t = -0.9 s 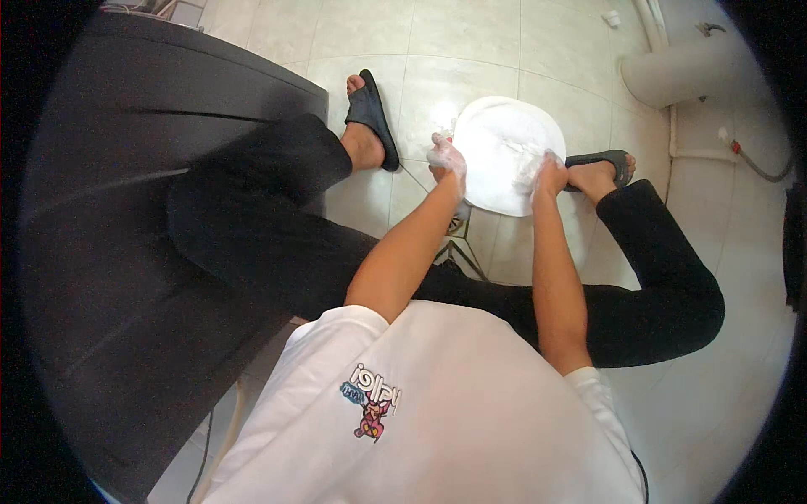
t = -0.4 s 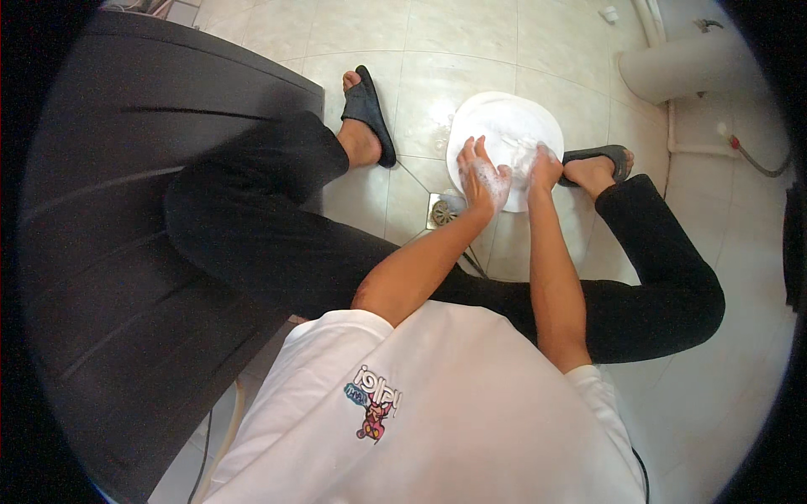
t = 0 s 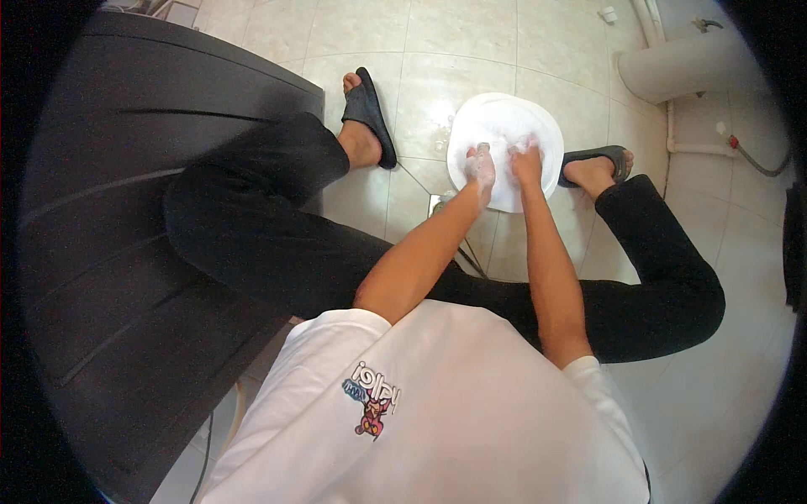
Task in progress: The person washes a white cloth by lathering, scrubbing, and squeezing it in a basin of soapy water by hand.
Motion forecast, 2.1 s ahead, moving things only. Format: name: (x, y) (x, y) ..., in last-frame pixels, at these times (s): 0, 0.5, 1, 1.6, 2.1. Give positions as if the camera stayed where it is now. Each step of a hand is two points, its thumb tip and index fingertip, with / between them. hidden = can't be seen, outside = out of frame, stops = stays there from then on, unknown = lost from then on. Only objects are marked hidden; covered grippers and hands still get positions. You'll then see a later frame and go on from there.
white soapy cloth: (503, 154) (491, 149) (484, 137) (510, 154) (491, 148)
left hand: (477, 143)/(466, 142) (476, 134)/(506, 143) (476, 129)/(502, 132) (511, 132)/(532, 138) (474, 127)/(489, 126)
right hand: (504, 144)/(521, 139) (490, 143)/(496, 144) (470, 148)/(481, 146) (520, 132)/(527, 136) (503, 120)/(506, 126)

